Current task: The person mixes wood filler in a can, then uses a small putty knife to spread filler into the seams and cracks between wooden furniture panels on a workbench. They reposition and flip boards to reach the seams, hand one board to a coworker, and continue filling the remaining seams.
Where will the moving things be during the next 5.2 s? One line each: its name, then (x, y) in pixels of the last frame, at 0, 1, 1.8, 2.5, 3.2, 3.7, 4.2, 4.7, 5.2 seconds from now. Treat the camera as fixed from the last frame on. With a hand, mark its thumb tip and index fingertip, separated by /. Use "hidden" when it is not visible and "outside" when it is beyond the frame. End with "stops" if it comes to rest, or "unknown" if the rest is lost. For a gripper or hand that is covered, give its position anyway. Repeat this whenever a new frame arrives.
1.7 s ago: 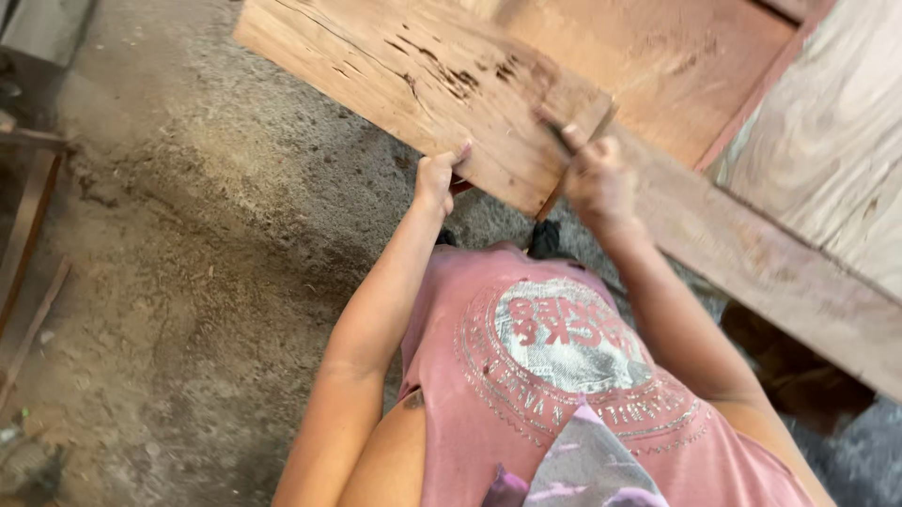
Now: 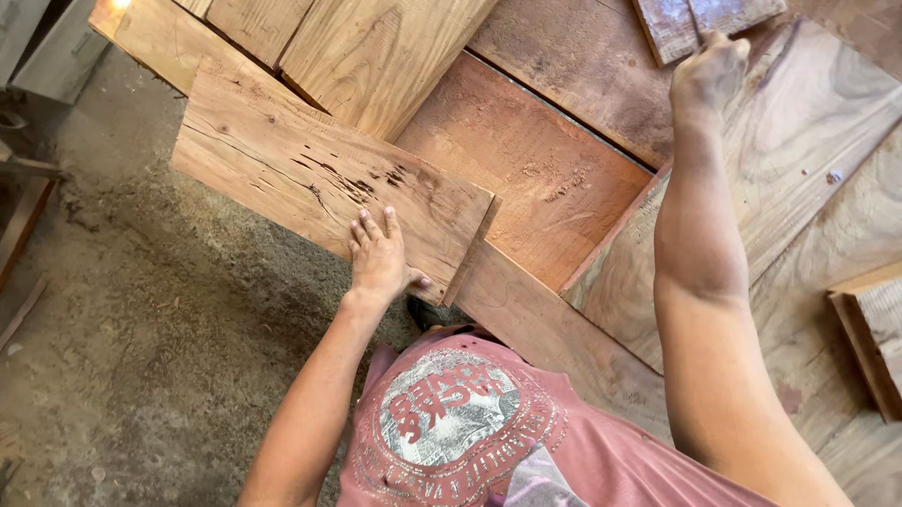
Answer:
small putty knife: (696, 25) hidden (517, 216) (530, 205) (510, 257) (467, 302) (458, 303) (488, 282) (616, 337)
cracked wooden board: (333, 183) (331, 177) (336, 193) (333, 187) (339, 185) (425, 185) (344, 189) (344, 195) (356, 211)
left hand: (429, 281)/(382, 204) (427, 287)/(381, 210) (421, 285)/(394, 196) (427, 279)/(404, 193) (422, 272)/(418, 205) (425, 259)/(462, 194) (412, 275)/(455, 231) (409, 284)/(437, 244) (447, 367)/(474, 351)
right hand: (710, 41)/(709, 24) (721, 18)/(706, 18) (527, 239)/(526, 219) (544, 227)/(538, 210) (521, 282)/(518, 264) (461, 326)/(467, 313) (453, 330)/(461, 320) (486, 302)/(492, 294) (599, 340)/(608, 341)

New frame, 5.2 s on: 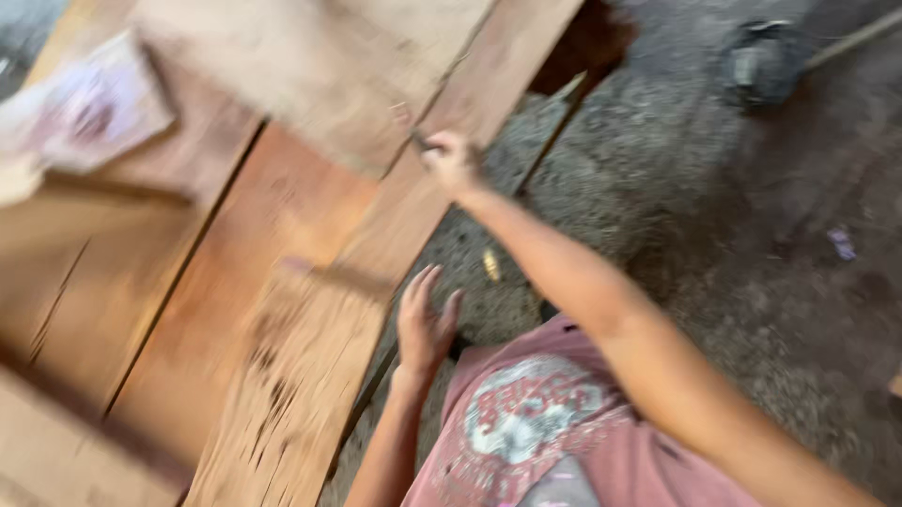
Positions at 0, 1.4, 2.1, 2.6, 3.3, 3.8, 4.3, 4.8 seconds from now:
small putty knife: (416, 135) outside outside outside outside outside outside outside
left hand: (459, 295)/(438, 269) outside outside outside outside outside outside outside
right hand: (423, 150)/(422, 142) outside outside outside outside outside outside outside

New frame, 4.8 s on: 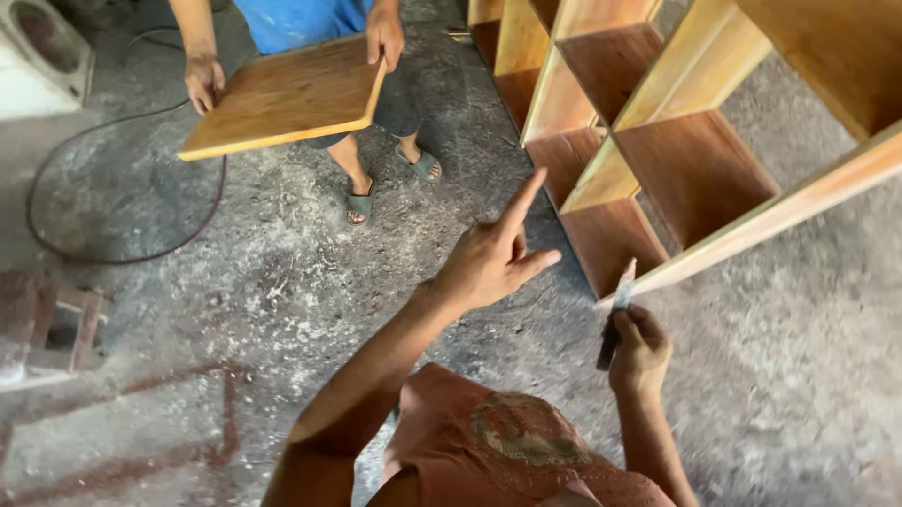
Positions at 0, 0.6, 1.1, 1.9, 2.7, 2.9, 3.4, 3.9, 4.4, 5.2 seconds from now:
small putty knife: (617, 313) (678, 267) (674, 279) (779, 352) outside outside outside hidden hidden outside
left hand: (547, 263)/(530, 187) (704, 179)/(665, 82) (654, 280)/(623, 257) (595, 305)/(588, 288) outside outside outside unknown
right hand: (622, 316)/(617, 310) (683, 267)/(674, 265) (682, 278)/(670, 274) (778, 361)/(771, 357) outside outside outside unknown

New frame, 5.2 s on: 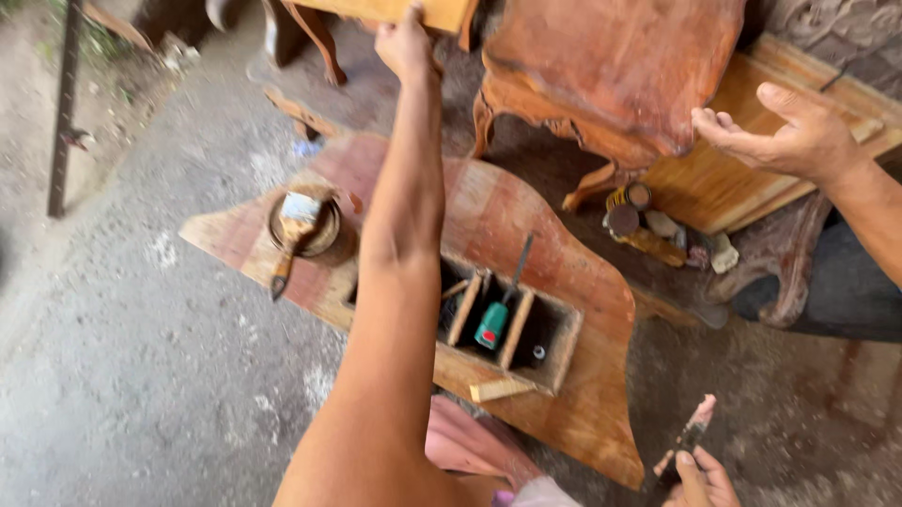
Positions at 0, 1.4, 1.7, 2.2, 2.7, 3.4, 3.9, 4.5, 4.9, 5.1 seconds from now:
small putty knife: (685, 441) outside outside outside outside outside outside outside outside outside
varnished yellow wooden panel: (388, 10) outside outside hidden hidden hidden hidden hidden hidden hidden
right hand: (685, 457)/(685, 449) outside outside outside outside outside outside outside outside outside

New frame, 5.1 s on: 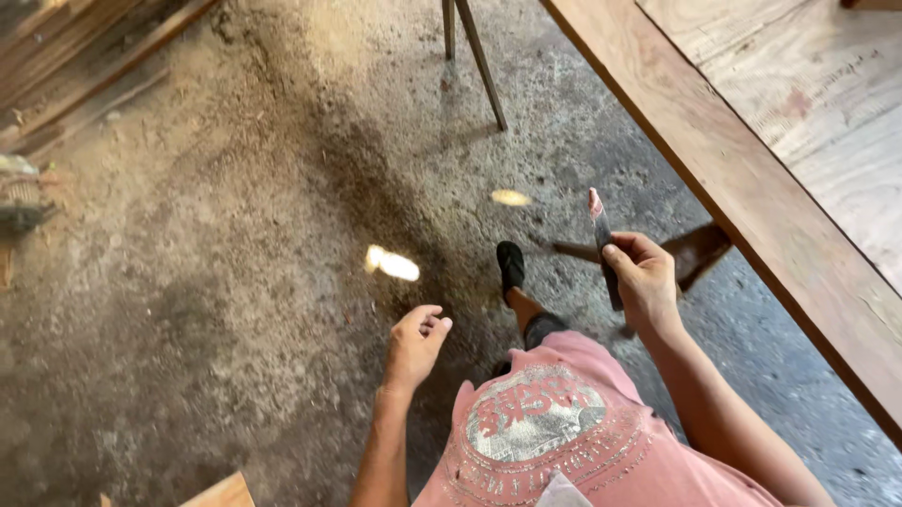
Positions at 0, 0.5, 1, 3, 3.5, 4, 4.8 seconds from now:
small putty knife: (605, 246) (524, 90) (545, 23) hidden outside outside (568, 21)
cracked wooden board: hidden (543, 8) (543, 8) outside outside outside outside
left hand: (446, 322)/(438, 311) (363, 209)/(356, 206) (383, 55)/(382, 50) outside outside outside outside
right hand: (609, 249)/(605, 240) (527, 93)/(527, 90) (543, 32)/(548, 32) outside outside (608, 10)/(607, 0) (566, 38)/(570, 27)

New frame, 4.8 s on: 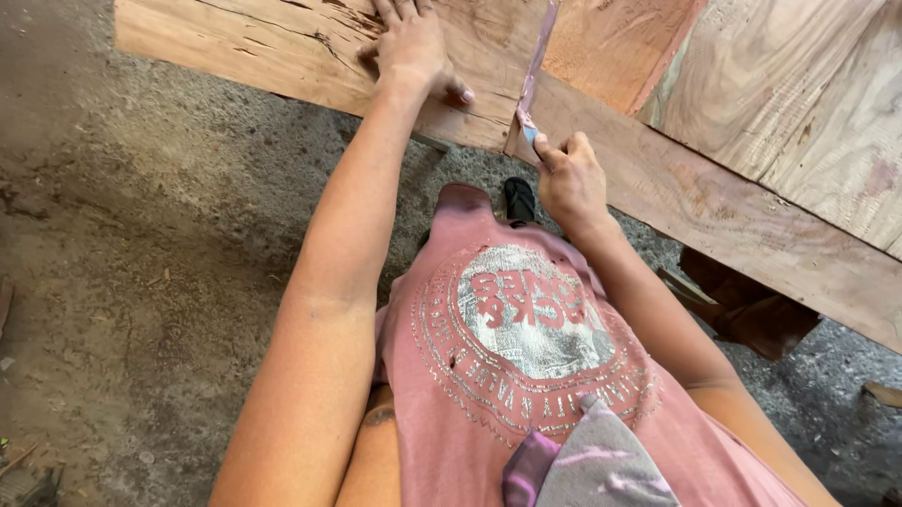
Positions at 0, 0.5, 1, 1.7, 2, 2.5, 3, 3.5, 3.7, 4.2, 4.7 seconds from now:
small putty knife: (531, 135) (529, 153) (551, 144) (530, 141) (523, 173) (532, 164) (546, 125) (666, 13) outside outside outside
cracked wooden board: (331, 49) (332, 44) (334, 37) (336, 42) (333, 48) (335, 40) (334, 34) (332, 34) (332, 28) (336, 16) (339, 14)
left hand: (467, 98)/outside (471, 102)/outside (470, 104)/outside (472, 99)/outside (471, 101)/(421, 3) (469, 104)/outside (469, 101)/outside (498, 53)/outside (483, 58)/outside (484, 82)/outside (489, 87)/outside
right hand: (543, 162)/(538, 141) (552, 176)/(540, 159) (566, 162)/(559, 148) (538, 164)/(538, 142) (537, 199)/(531, 180) (542, 177)/(529, 169) (564, 151)/(560, 130) (681, 39)/(678, 10) outside outside outside

